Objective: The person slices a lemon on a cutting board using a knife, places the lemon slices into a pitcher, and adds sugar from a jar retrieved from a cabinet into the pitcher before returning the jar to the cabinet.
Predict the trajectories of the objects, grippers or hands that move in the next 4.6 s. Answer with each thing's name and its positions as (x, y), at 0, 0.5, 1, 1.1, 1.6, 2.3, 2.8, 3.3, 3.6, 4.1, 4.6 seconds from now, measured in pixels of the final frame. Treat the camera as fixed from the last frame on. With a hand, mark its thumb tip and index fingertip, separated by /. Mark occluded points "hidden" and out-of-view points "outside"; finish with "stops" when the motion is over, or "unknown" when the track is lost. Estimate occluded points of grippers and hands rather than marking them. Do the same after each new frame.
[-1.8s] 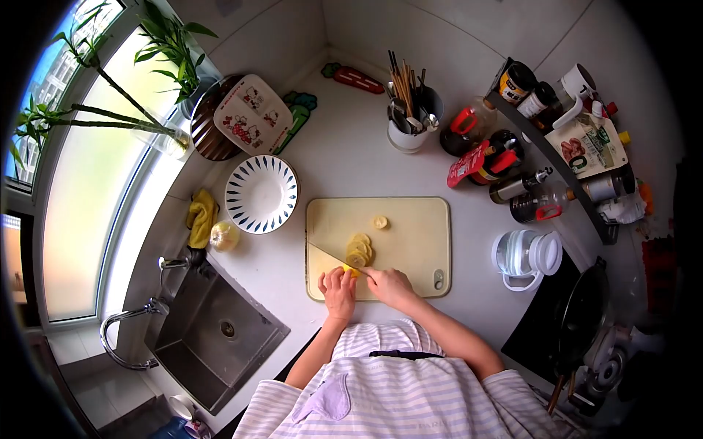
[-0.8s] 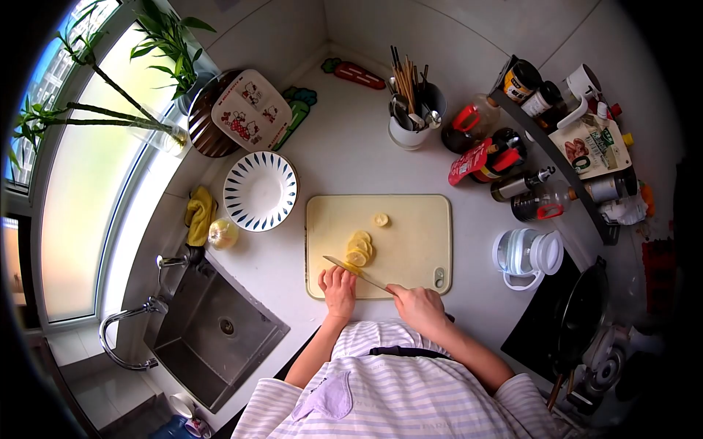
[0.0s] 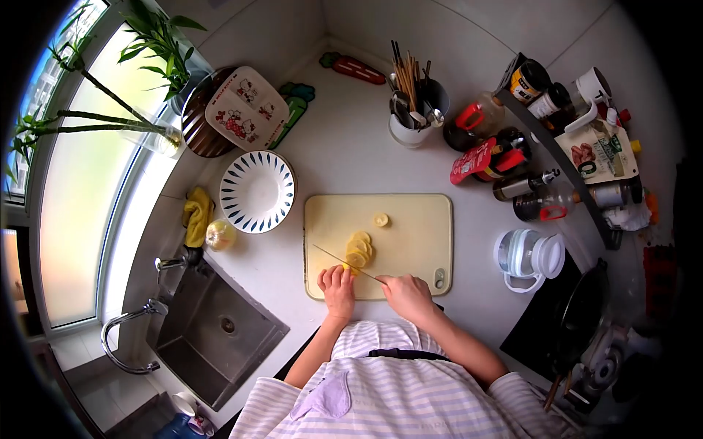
cleaver with wooden handle: (349, 264) (353, 265) (360, 267) (344, 260) (333, 255) (351, 258) (358, 271) (362, 277) (359, 271) (363, 269) (348, 257)
right hand: (387, 287)/(382, 283) (389, 288)/(385, 283) (393, 288)/(395, 287) (377, 282)/(380, 282) (366, 273)/(367, 268) (380, 283)/(375, 272) (392, 298)/(385, 288) (400, 303)/(393, 293) (394, 295)/(388, 287) (394, 293)/(388, 284) (378, 282)/(374, 274)

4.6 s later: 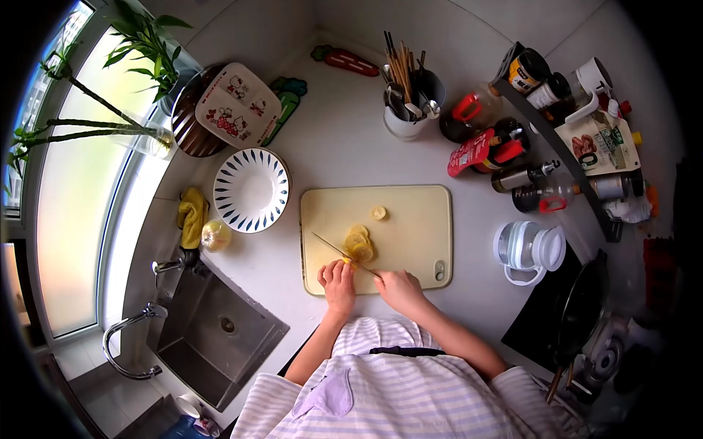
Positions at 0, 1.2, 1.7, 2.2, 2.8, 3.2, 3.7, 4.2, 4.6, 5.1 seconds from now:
cleaver with wooden handle: (345, 255) (351, 261) (356, 256) (354, 260) (349, 267) (361, 259) (367, 265) (368, 264) (383, 266) (370, 270)
right hand: (376, 279)/(373, 271) (382, 284)/(381, 277) (389, 281)/(387, 274) (388, 282)/(387, 276) (382, 287)/(383, 284) (389, 281)/(390, 280) (395, 291)/(400, 291) (395, 287)/(401, 290) (405, 293)/(406, 298) (387, 295)/(388, 304)

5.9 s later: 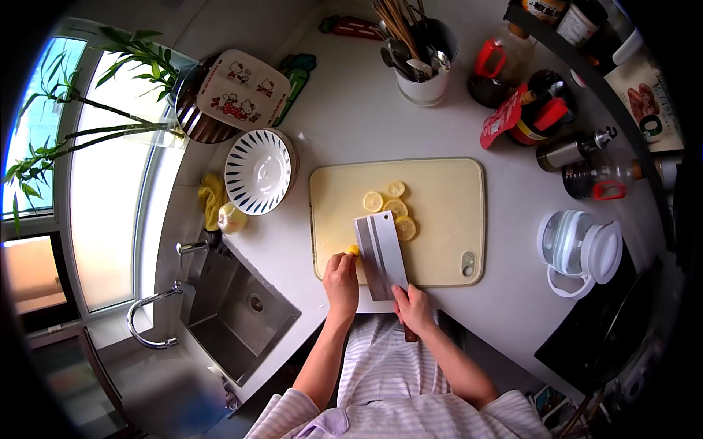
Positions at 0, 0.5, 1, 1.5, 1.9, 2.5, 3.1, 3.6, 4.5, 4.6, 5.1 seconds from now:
cleaver with wooden handle: (380, 256) (381, 263) (363, 252) (348, 266) (342, 262) (341, 246) (345, 241) (357, 250) (371, 250) (391, 248) (466, 262)
lemon: (354, 250) (353, 251) (349, 255) (343, 254) (341, 254) (348, 256) (355, 257) (358, 258) (334, 256) (341, 230) (396, 173)
small lemon end piece: (395, 189) (395, 189) (395, 189) (395, 189) (395, 189) (395, 189) (395, 189) (395, 189) (395, 189) (395, 189) (400, 175)
left hand: (353, 258)/(352, 255) (351, 259)/(352, 256) (353, 259)/(348, 254) (343, 256)/(341, 256) (340, 255)/(339, 255) (348, 256)/(346, 256) (351, 256)/(348, 256) (355, 257)/(353, 257) (324, 245)/(332, 244) (337, 219)/(344, 223) (390, 189)/(396, 183)
right hand: (393, 287)/(399, 301) (391, 293)/(395, 307) (381, 291)/(391, 297) (378, 308)/(382, 307) (373, 304)/(376, 304) (363, 280)/(372, 285) (369, 276)/(376, 279) (381, 289)/(390, 291) (398, 288)/(407, 293) (417, 292)/(428, 298) (465, 310)/(468, 317)

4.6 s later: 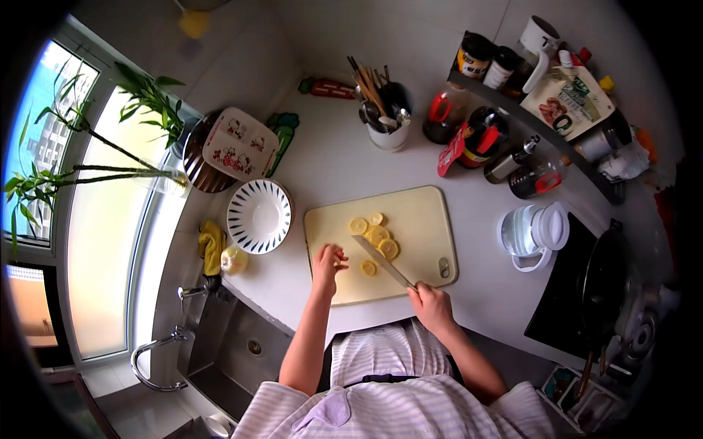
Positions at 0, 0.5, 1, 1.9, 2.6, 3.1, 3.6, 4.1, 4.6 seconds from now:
cleaver with wooden handle: (382, 261) (440, 260) (342, 274) (291, 394) (441, 241) stops
lemon: (338, 256) (374, 207) (277, 359) hidden hidden hidden hidden hidden hidden
small lemon end piece: (376, 218) (378, 208) (279, 358) hidden hidden hidden hidden hidden hidden
white round pitcher lid: (551, 227) (551, 227) (551, 227) (551, 227) (551, 227) (551, 227) (553, 225) (495, 215) (481, 212)
left hand: (334, 247)/(340, 250) (371, 220)/(376, 214) (280, 357)/(280, 352) outside (346, 340)/(351, 329) (381, 291)/(389, 285) (372, 281)/(382, 278) (404, 275)/(414, 272) (353, 295)/(362, 290)
right hand: (409, 290)/(419, 293) (450, 297)/(453, 303) (360, 309)/(371, 313) (306, 430)/(315, 431) (452, 300)/(457, 279) (464, 277)/(473, 265) (555, 226)/(565, 228) (496, 221)/(505, 220) (473, 233)/(470, 239)

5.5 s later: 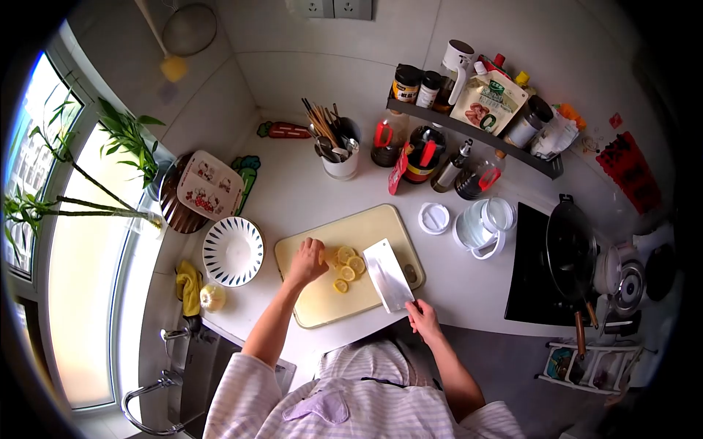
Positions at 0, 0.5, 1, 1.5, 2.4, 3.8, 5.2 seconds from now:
cleaver with wooden handle: (388, 275) (377, 271) (361, 277) (513, 239) (537, 224) (340, 264) (345, 265)
pile of lemon slices: (345, 266) (346, 263) (343, 256) (500, 204) hidden (491, 227) (491, 227)
left hand: (320, 261)/(321, 247) (344, 273)/(330, 249) (352, 263)/(333, 246) (519, 221)/(511, 192) (527, 213)/(526, 192) (336, 282)/(336, 284) (500, 334)/(498, 332)
right hand: (407, 304)/(408, 311) (393, 299)/(393, 307) (369, 306)/(372, 317) (506, 274)/(499, 287) (540, 263)/(535, 273) (377, 284)/(373, 271) (519, 337)/(514, 336)

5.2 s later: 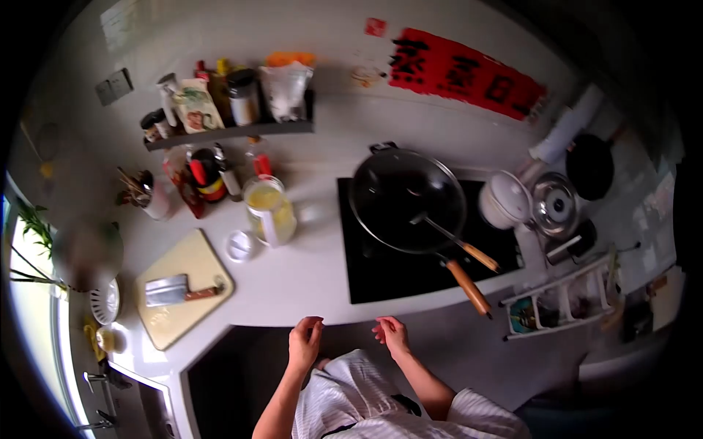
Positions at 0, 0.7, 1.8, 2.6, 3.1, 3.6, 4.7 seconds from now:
dark cabinet door: hidden hidden (375, 342) (352, 372) stops
glass jar with round lid: hidden hidden hidden (399, 319) (400, 319) (407, 322) (417, 372)
left hand: (319, 322)/(320, 320) (440, 320)/(436, 317) (404, 375)/(392, 377) (407, 404)/(393, 406) (425, 355)/(415, 353) (421, 339)/(414, 338) (419, 353)/(405, 358)
right hand: (382, 320)/(377, 320) (484, 314)/(479, 316) (483, 347)/(479, 349) (440, 343)/(437, 344) (398, 305)/(405, 284) (401, 305)/(405, 288) (380, 280)/(378, 275)

